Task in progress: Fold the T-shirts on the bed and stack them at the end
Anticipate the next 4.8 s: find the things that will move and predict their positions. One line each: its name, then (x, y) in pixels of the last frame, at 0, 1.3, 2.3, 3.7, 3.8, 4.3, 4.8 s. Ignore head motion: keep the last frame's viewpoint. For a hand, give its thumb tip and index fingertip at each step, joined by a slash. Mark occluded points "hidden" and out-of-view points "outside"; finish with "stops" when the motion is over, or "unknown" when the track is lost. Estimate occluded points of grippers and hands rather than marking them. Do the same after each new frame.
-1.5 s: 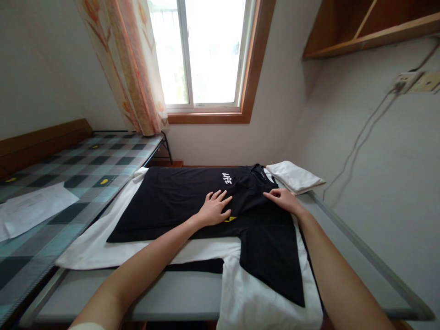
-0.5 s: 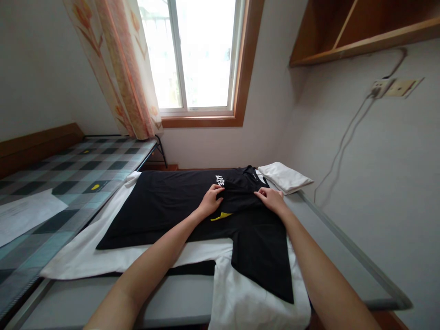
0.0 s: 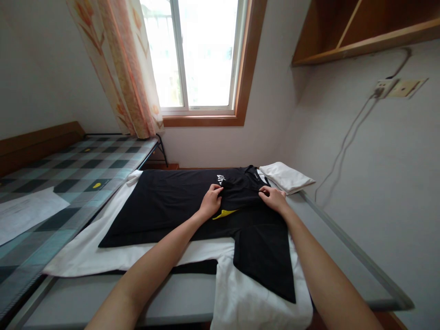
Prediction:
left hand: (220, 197)/(226, 189) (227, 222)/(228, 220) (226, 202)/(225, 193) (218, 200)/(229, 197) (218, 201)/(230, 197) (232, 210)/(234, 209) (233, 212)/(238, 209)
right hand: (260, 193)/(258, 193) (259, 189)/(258, 190) (259, 190)/(259, 190) (241, 202)/(242, 191) (243, 201)/(244, 190) (244, 199)/(247, 189) (246, 199)/(248, 189)

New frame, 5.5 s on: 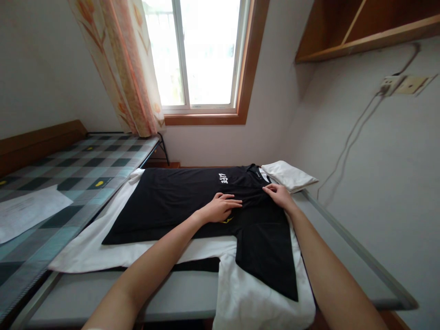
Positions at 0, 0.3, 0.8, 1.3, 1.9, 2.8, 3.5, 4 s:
left hand: (230, 210)/(245, 209) (231, 210)/(244, 209) (232, 211)/(244, 209) (232, 211)/(244, 209) (249, 206)/(254, 205) (252, 204)/(253, 204) (256, 208)/(260, 205) (261, 216)/(267, 204)
right hand: (262, 188)/(264, 191) (266, 187)/(263, 186) (269, 194)/(262, 192) (268, 195)/(265, 195) (264, 192)/(261, 189) (269, 190)/(263, 192) stops

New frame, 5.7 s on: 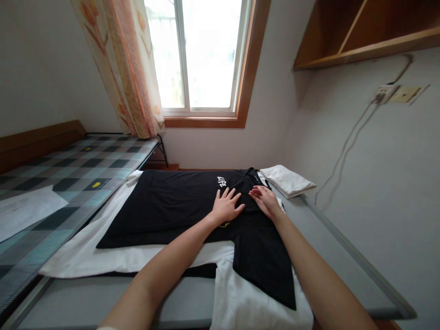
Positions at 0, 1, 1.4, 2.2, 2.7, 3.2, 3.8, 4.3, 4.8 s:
left hand: (245, 205)/(241, 194) (150, 213)/(151, 208) (144, 231)/(151, 224) (121, 228)/(134, 222) (127, 200)/(126, 199) (115, 213)/(118, 210) (116, 191)/(114, 189) (129, 195)/(130, 190) (130, 187)/(128, 180)
right hand: (256, 184)/(257, 187) (260, 208)/(258, 200) (244, 216)/(240, 211) (228, 204)/(228, 203) (230, 200)/(229, 199) (224, 215)/(224, 217) (209, 184)/(213, 184) (243, 189)/(249, 195) (252, 196)/(255, 197)

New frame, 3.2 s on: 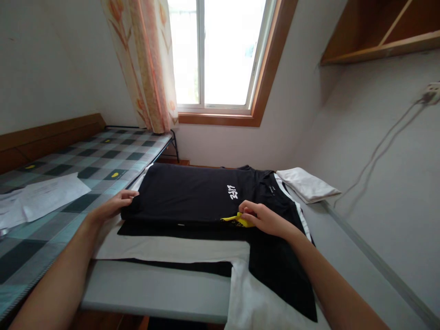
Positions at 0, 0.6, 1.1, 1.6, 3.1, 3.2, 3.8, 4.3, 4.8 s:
left hand: (135, 203)/(138, 201) (136, 183)/(134, 181) (147, 187)/(147, 183) (148, 180)/(146, 173) (139, 203)/(138, 199) (140, 201)/(139, 198) (163, 185)/(161, 186) (155, 184)/(152, 183) (173, 192)/(173, 184)
right hand: (241, 215)/(241, 217) (226, 182)/(230, 183) (260, 191)/(265, 197) (270, 198)/(272, 200) (280, 199)/(282, 201) (277, 197)/(278, 199) (229, 185)/(230, 189) (230, 185)/(232, 185) (228, 189)/(229, 184)

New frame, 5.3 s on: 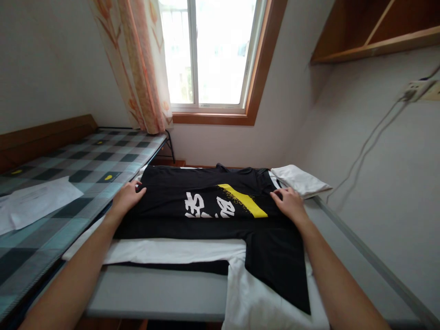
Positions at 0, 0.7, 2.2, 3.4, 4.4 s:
left hand: (146, 190)/(142, 187) (141, 197)/(132, 204) (137, 197)/(140, 195) (136, 199)/(138, 195) (172, 206)/(174, 193)
right hand: (272, 194)/(274, 194) (276, 195)/(281, 200) (277, 196)/(277, 199) (275, 192)/(273, 192) (244, 204)/(245, 192)

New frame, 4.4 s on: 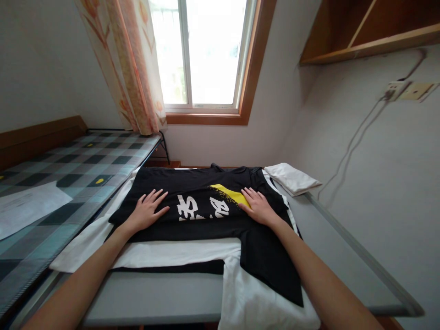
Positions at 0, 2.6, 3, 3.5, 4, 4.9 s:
black T-shirt with white and yellow print: (201, 194) (199, 202) (199, 202) (199, 202) (199, 202) (201, 205)
left hand: (167, 208)/(168, 194) (107, 227)/(109, 229) (182, 208)/(186, 196) (176, 194)/(176, 184) (165, 191)/(165, 184) (166, 191)/(165, 185)
right hand: (238, 203)/(240, 191) (280, 214)/(290, 220) (219, 218)/(218, 201) (224, 199)/(226, 188) (234, 177)/(237, 176) (227, 166)/(226, 162)

